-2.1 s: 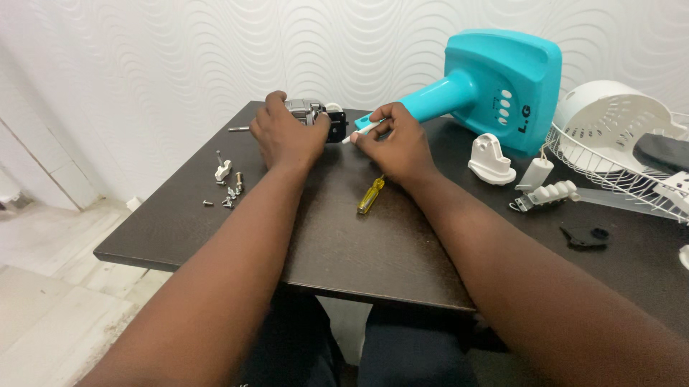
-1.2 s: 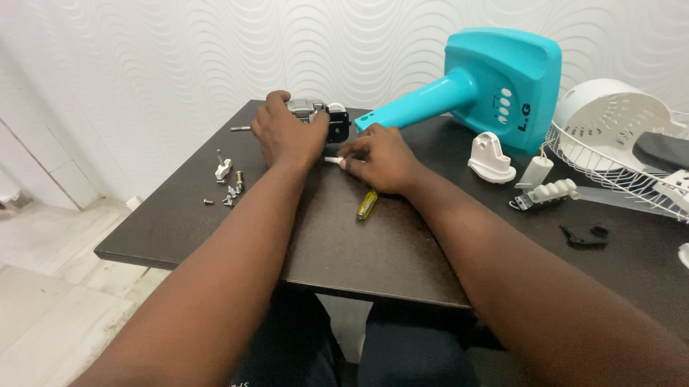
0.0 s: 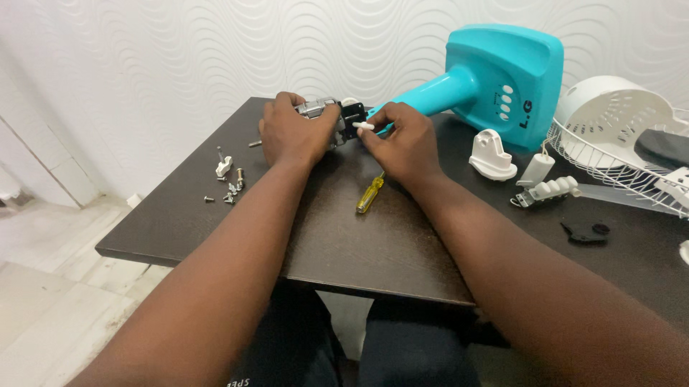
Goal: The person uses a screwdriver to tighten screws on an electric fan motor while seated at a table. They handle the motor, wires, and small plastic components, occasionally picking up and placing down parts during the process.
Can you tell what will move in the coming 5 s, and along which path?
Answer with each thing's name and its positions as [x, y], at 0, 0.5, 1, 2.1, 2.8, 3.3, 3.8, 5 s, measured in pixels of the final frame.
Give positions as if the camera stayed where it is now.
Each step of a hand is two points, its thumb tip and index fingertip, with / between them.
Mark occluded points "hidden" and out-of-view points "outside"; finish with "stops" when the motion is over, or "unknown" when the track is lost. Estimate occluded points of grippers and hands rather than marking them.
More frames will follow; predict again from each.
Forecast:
white plastic gear shaft: [364, 126] [361, 130] [359, 132] [354, 130] [357, 130] [357, 130] [357, 133] [348, 136]
right hand: [361, 131]/[373, 127] [359, 136]/[367, 131] [358, 134]/[370, 135] stops

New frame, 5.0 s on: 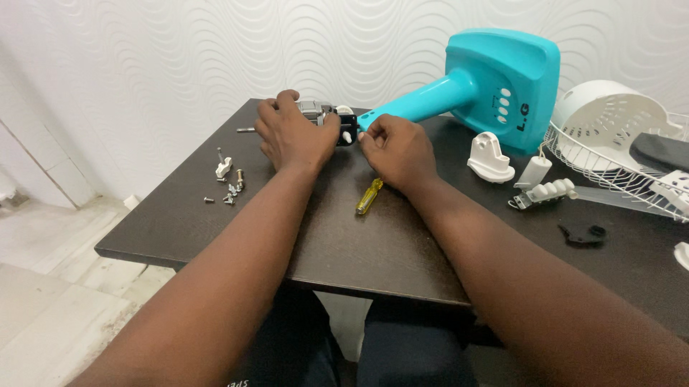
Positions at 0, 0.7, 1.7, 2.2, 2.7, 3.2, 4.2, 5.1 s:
left hand: [330, 120]/[291, 94] [347, 112]/[341, 85] [418, 176]/[410, 176] [444, 218]/[439, 207] [451, 223]/[442, 214] [472, 235]/[455, 228] [405, 157]/[400, 155] [376, 122]/[368, 120]
right hand: [360, 138]/[371, 141] [387, 143]/[395, 149] [443, 187]/[443, 193] [493, 224]/[496, 221] [506, 226]/[536, 222] [525, 225]/[552, 229] [431, 190]/[421, 183] [388, 158]/[394, 155]

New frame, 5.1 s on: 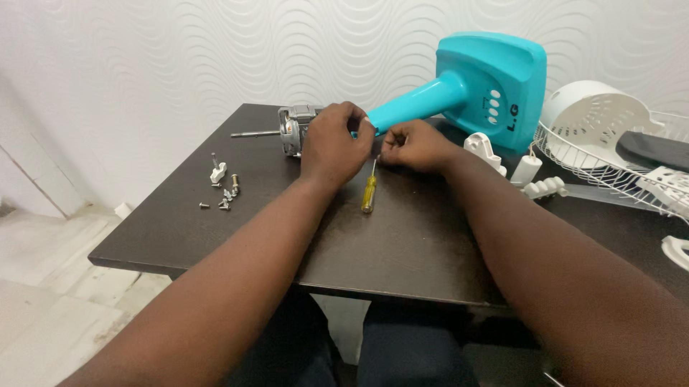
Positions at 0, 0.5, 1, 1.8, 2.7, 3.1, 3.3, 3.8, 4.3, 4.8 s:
black plastic gearbox cover: hidden hidden hidden [349, 140] [343, 135] [344, 134] [346, 135] [343, 130] [326, 128] [328, 129]
left hand: [367, 122]/[359, 120] [320, 102]/[316, 97] [313, 111]/[292, 102] [313, 111]/[294, 102] [322, 112]/[305, 104] [330, 121]/[306, 103] [339, 134]/[319, 103] [333, 130]/[309, 100] [318, 122]/[291, 98] [319, 126]/[295, 101]
right hand: [380, 158]/[385, 156] [379, 160]/[385, 138] [384, 150]/[391, 139] [362, 140]/[360, 128] [354, 130]/[356, 120] [354, 132]/[356, 121] [355, 130]/[358, 122] [353, 137]/[355, 122] [343, 156]/[336, 141] [340, 167]/[333, 147]

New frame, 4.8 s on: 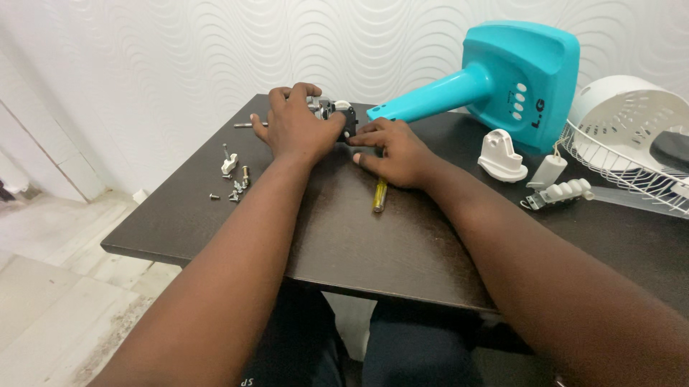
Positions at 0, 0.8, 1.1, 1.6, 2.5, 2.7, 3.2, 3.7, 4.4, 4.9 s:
left hand: [337, 120]/[314, 94] [338, 119]/[314, 89] [323, 121]/[306, 104] [301, 178]/[297, 169] [253, 204]/[231, 199] [244, 202]/[219, 194] [243, 202]/[226, 201] [244, 202]/[221, 194] [247, 199]/[233, 206] [249, 195]/[229, 203]
right hand: [358, 162]/[351, 142] [363, 150]/[358, 136] [363, 152]/[358, 140] [363, 155]/[361, 146] [362, 157]/[360, 150] stops

